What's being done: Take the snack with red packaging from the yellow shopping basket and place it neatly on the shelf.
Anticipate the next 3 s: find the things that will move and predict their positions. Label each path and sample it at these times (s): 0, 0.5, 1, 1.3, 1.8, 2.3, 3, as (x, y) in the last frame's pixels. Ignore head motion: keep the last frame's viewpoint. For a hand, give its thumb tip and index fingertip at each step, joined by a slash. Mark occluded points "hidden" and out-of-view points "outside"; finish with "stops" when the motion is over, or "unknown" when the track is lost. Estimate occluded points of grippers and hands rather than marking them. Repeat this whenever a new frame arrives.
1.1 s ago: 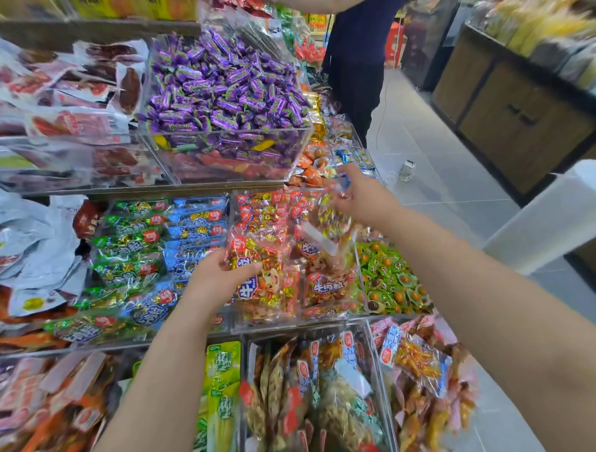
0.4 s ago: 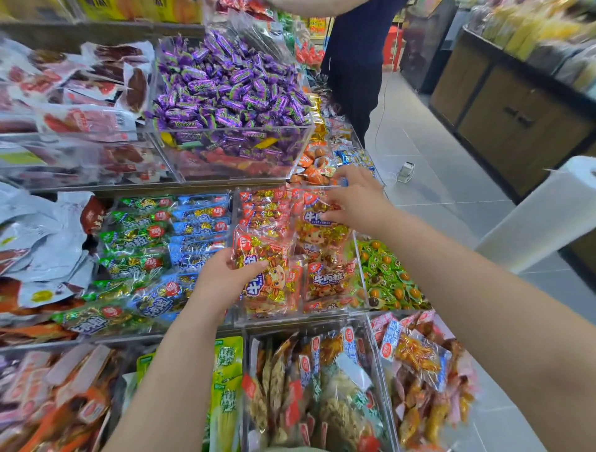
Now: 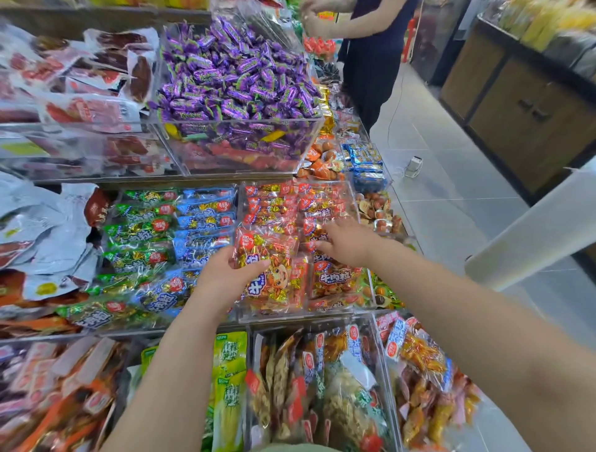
red beef snack packet: (266, 268) (281, 268) (328, 273) (340, 262) (335, 267) (322, 265) (322, 265)
left hand: (269, 256)/(257, 253) (271, 265)/(259, 255) (315, 268)/(312, 250) (324, 273)/(309, 229) (312, 283)/(290, 234) (314, 295)/(285, 234) (302, 260)/(287, 227)
right hand: (314, 245)/(325, 227) (304, 257)/(307, 214) (327, 264)/(313, 225) (349, 252)/(348, 237) (349, 261)/(344, 245) (309, 286)/(317, 235) (316, 272)/(325, 225)

